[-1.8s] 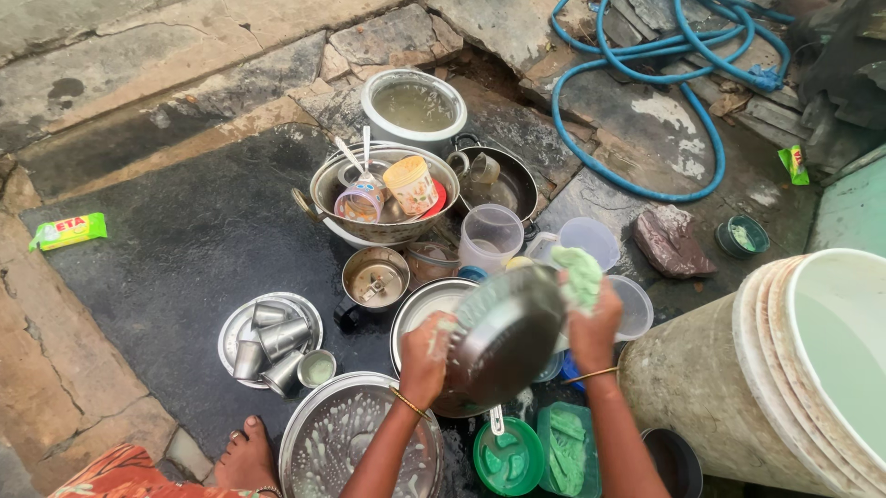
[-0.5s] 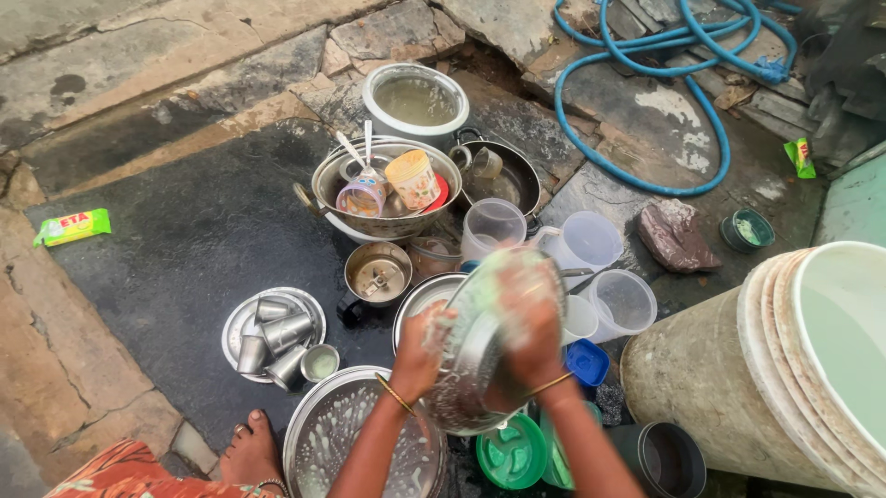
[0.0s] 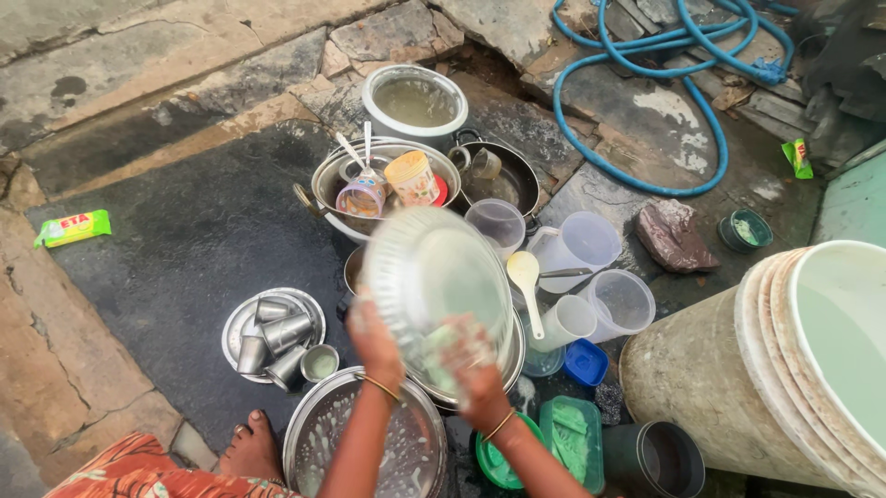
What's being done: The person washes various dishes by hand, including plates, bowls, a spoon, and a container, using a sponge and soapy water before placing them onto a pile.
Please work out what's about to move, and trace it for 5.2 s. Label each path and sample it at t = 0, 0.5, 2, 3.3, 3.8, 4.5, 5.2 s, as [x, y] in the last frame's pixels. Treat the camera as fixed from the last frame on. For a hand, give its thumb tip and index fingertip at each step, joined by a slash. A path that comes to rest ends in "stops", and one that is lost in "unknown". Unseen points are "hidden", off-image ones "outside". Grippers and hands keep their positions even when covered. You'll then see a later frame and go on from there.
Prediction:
embossed steel bowl: [438, 300] [481, 323] [466, 299] [386, 439] [369, 447] stops
green scrub sponge: [450, 350] [538, 299] [489, 340] [514, 364] [502, 374] [534, 332] [540, 344]
steel serving spoon: [499, 415] [499, 415] [499, 415] [499, 415] [499, 415] [461, 339] [501, 368]
left hand: [369, 296]/[379, 284] [426, 313]/[433, 309] [478, 362]/[468, 348] [419, 355]/[414, 340] [452, 364]/[453, 360] [451, 355]/[438, 351] [497, 378]/[487, 365]
right hand: [462, 363]/[446, 334] [533, 305]/[546, 269] [509, 307]/[459, 310] [497, 370]/[513, 358] [490, 375]/[488, 375] [534, 319]/[526, 321] [563, 307]/[555, 317]

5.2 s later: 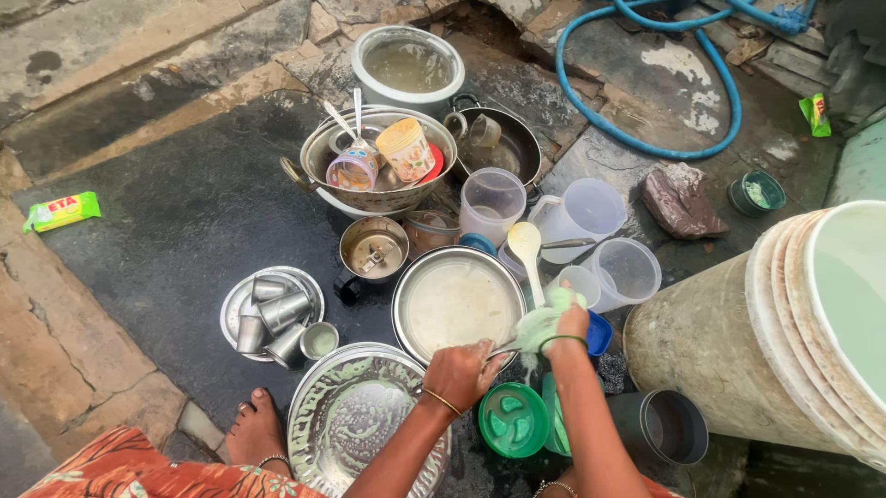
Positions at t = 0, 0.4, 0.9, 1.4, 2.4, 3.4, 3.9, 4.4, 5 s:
green scrub sponge: [544, 321] [532, 292] [553, 293] [526, 295] [555, 306] [472, 341] [508, 317] [557, 335] [605, 379]
steel serving spoon: [501, 350] [468, 305] [501, 318] [485, 322] [522, 344] [453, 318] [458, 314] [390, 354] [345, 437]
left hand: [500, 358]/[490, 344] [470, 326]/[480, 320] [478, 346]/[497, 345] [467, 335]/[485, 335] [504, 356]/[495, 357] [455, 296]/[445, 289] [427, 290]/[430, 288] [384, 327]/[384, 318] [442, 327]/[419, 310]
right hand: [569, 283]/[560, 293] [542, 276]/[533, 279] [530, 300]/[526, 286] [523, 301]/[511, 291] [553, 279]/[553, 294] [478, 309]/[476, 323] [500, 299]/[504, 330] [567, 317]/[560, 325] [594, 371]/[609, 369]

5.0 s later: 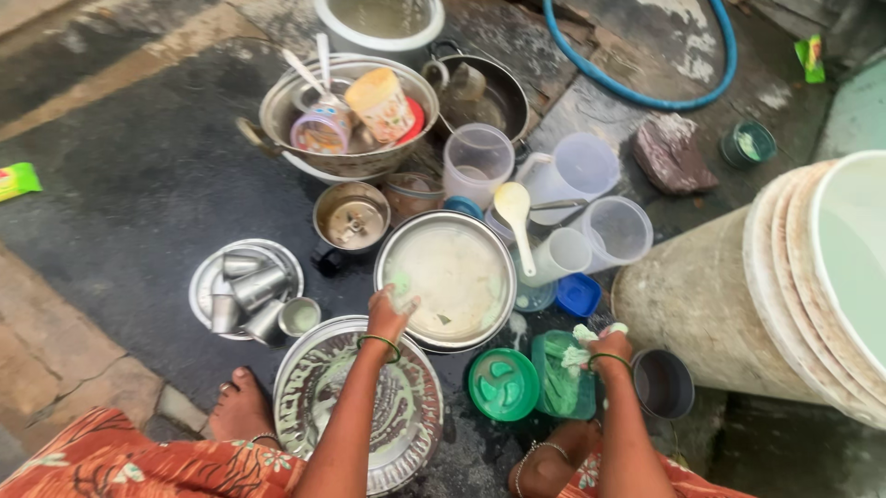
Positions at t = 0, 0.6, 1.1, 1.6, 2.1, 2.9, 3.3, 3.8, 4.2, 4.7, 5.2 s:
green scrub sponge: [587, 346] [568, 363] [571, 364] [563, 353] [556, 332] [547, 257] [459, 254] [515, 251] [442, 268] [417, 251] [438, 266]
flat rimmed steel plate: [444, 278] [449, 276] [447, 269] [441, 272] [455, 271] [426, 243] [437, 245] [455, 257] [432, 239] [384, 223] [414, 234]
left hand: [421, 301]/[396, 283] [422, 296]/[384, 289] [410, 304]/[377, 291] [394, 297]/[385, 305] [397, 296]/[394, 289] [391, 249]/[407, 220] [365, 238]/[370, 227] [393, 255]/[395, 231] [368, 246]/[373, 228] [320, 243]/[334, 230] [343, 241]/[359, 232]
right hand: [577, 338]/[592, 336] [568, 378]/[562, 370] [567, 376]/[565, 379] [565, 352]/[566, 352] [568, 326]/[567, 329] [568, 274]/[560, 247] [448, 279]/[452, 250] [479, 281]/[482, 262] [429, 297]/[429, 257] [574, 246]/[579, 236] [539, 263]/[543, 239]

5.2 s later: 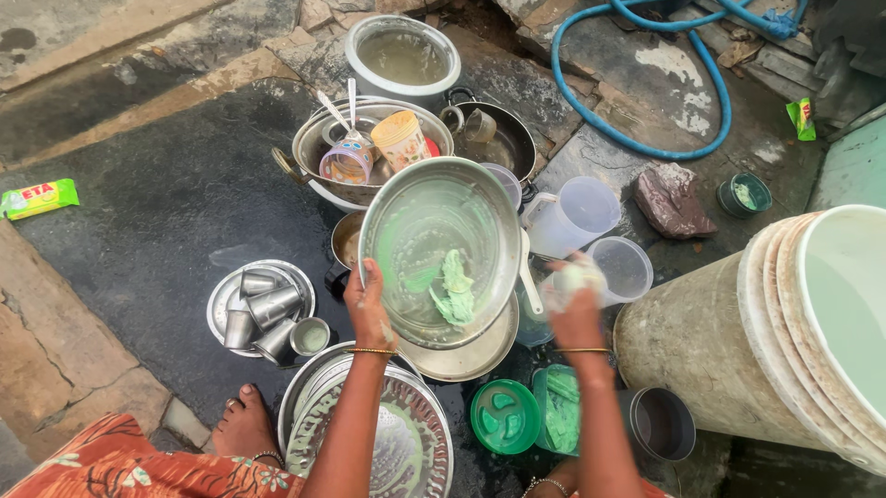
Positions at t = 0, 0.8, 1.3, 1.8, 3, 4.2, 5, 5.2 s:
green scrub sponge: [453, 289] [449, 295] [461, 304] [450, 298] [420, 336] [426, 352] [517, 275] [455, 319]
flat rimmed steel plate: [440, 252] [462, 253] [500, 285] [485, 285] [468, 271] [467, 294] [490, 325] [443, 283]
left hand: [366, 261]/[381, 254] [401, 266]/[406, 253] [460, 285]/[458, 266] [425, 277]/[429, 266] [389, 258]/[391, 261] [400, 280]/[388, 258] [421, 290]/[417, 299] [374, 275]/[375, 282]
right hand: [547, 291]/[550, 268] [441, 333]/[453, 314] [440, 346]/[444, 328] [441, 327]/[449, 289] [442, 350]/[412, 319] [429, 375]/[411, 343] [479, 310]/[501, 264] [431, 361]/[460, 306]

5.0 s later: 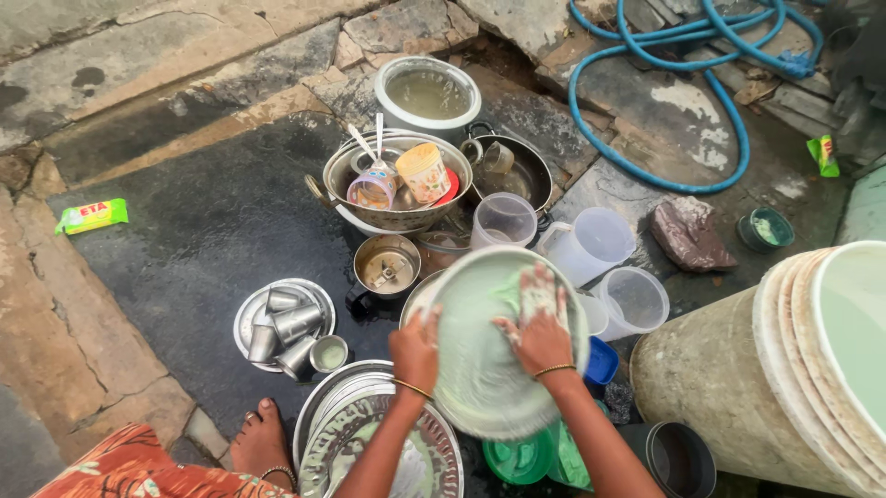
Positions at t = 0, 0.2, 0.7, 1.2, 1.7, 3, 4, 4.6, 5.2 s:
green scrub sponge: [526, 295] [465, 335] [438, 338] [425, 354] [445, 337] [505, 315] [555, 307] [532, 307] [515, 325]
flat rimmed steel plate: [498, 342] [454, 300] [479, 312] [472, 314] [489, 326] [459, 307] [484, 293] [478, 290] [470, 281]
left hand: [433, 306]/[429, 315] [389, 290]/[390, 297] [408, 300]/[411, 297] [400, 303]/[405, 309] [416, 298]/[413, 299] [414, 291]/[406, 283] [418, 295]/[440, 305] [410, 294]/[427, 303] [410, 293]/[430, 299]
right hand: [489, 328]/[511, 284] [441, 376]/[470, 323] [433, 370]/[438, 319] [419, 392]/[427, 333] [438, 365]/[449, 310] [508, 317]/[491, 297] [546, 300]/[561, 266] [514, 315]/[530, 279] [505, 328]/[526, 295]

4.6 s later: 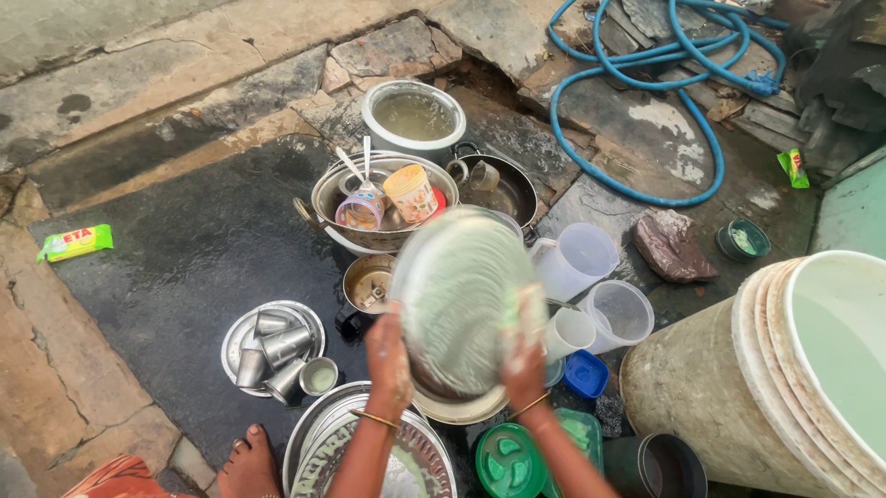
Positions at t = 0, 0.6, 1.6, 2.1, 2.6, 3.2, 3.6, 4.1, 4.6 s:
green scrub sponge: [519, 317] [503, 335] [592, 304] [562, 307] [519, 315] [526, 313] [503, 329] [513, 325] [547, 305]
flat rimmed steel plate: [465, 302] [457, 294] [548, 352] [526, 349] [505, 366] [507, 357] [509, 352] [456, 285] [477, 300]
left hand: [399, 308]/[416, 317] [399, 307]/[419, 313] [528, 412]/[516, 393] [511, 401]/[503, 385] [520, 393]/[510, 375] [511, 385]/[500, 371] [517, 381]/[502, 366] [396, 311]/[415, 324] [410, 314]/[426, 328]
right hand: [502, 325]/[516, 290] [493, 339]/[512, 305] [593, 301]/[572, 296] [555, 312]/[545, 303] [532, 327]/[521, 318] [532, 326]/[520, 314] [513, 333]/[503, 314] [514, 330]/[527, 305] [538, 302]/[555, 271]

